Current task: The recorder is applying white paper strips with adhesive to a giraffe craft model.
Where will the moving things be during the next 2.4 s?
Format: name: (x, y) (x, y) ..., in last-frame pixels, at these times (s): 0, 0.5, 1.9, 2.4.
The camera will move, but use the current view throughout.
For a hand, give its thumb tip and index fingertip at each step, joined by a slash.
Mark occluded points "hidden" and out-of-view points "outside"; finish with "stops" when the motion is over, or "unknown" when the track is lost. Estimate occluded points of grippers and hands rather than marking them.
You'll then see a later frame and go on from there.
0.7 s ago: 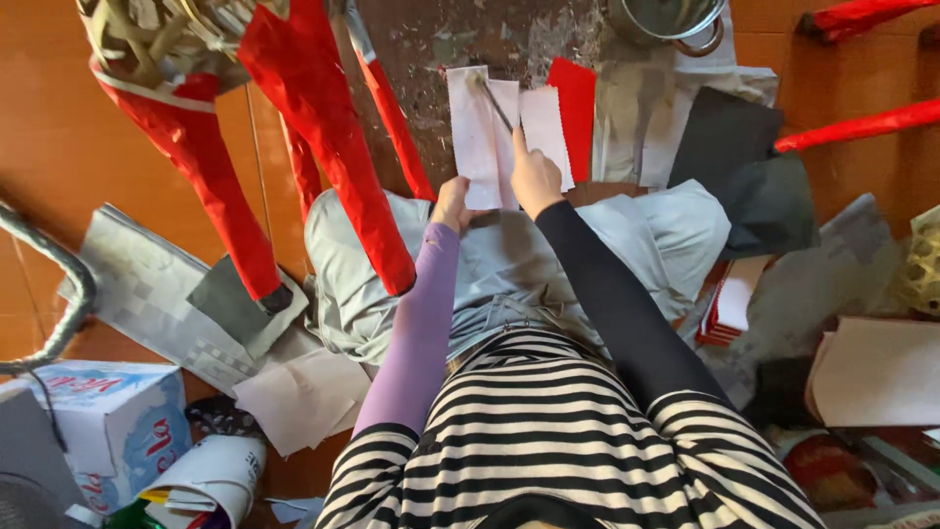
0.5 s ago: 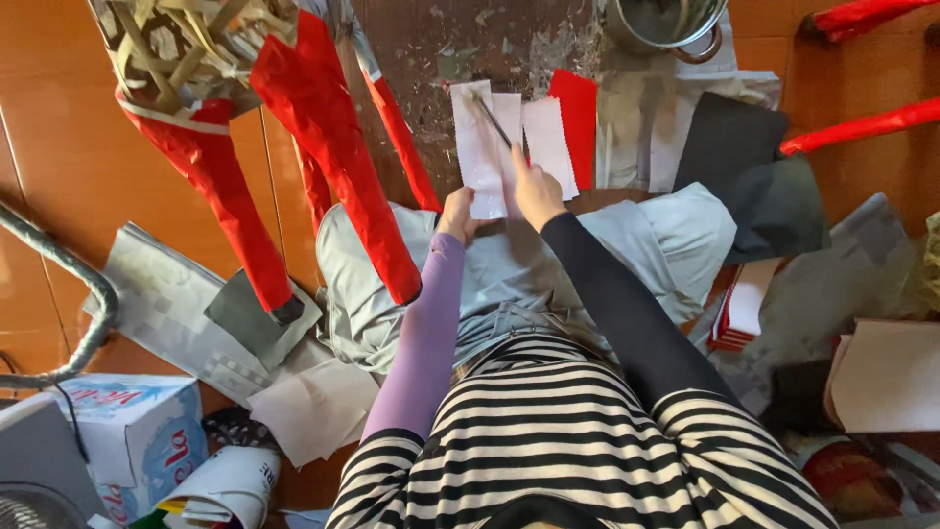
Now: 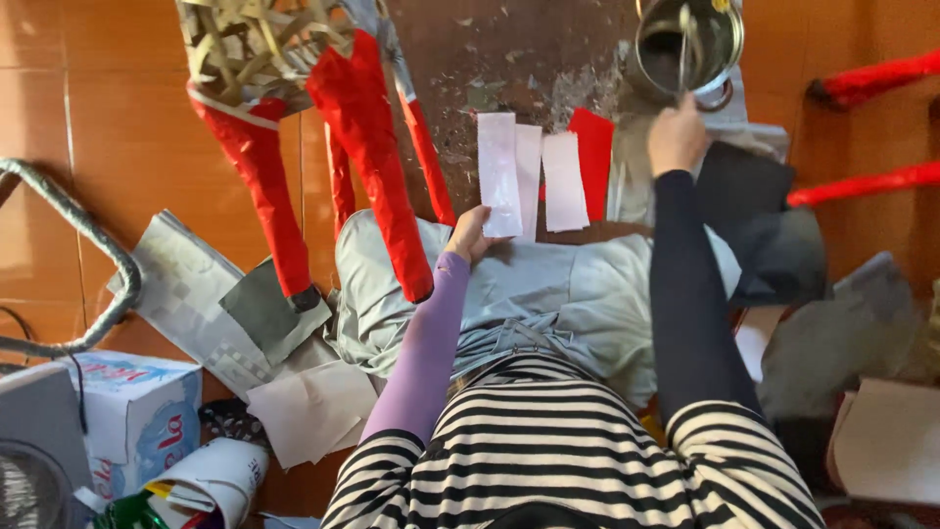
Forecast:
glue brush: (684, 53) (645, 81) (642, 140) (642, 140)
white paper strip: (498, 173) (490, 173) (481, 189) (515, 216)
left hand: (489, 208)/(501, 204) (489, 202)/(500, 198) (487, 207)/(464, 188) (499, 233)/(495, 221)
right hand: (670, 111)/(688, 94) (664, 109)/(674, 93) (507, 223)/(506, 216) (520, 227)/(517, 189)

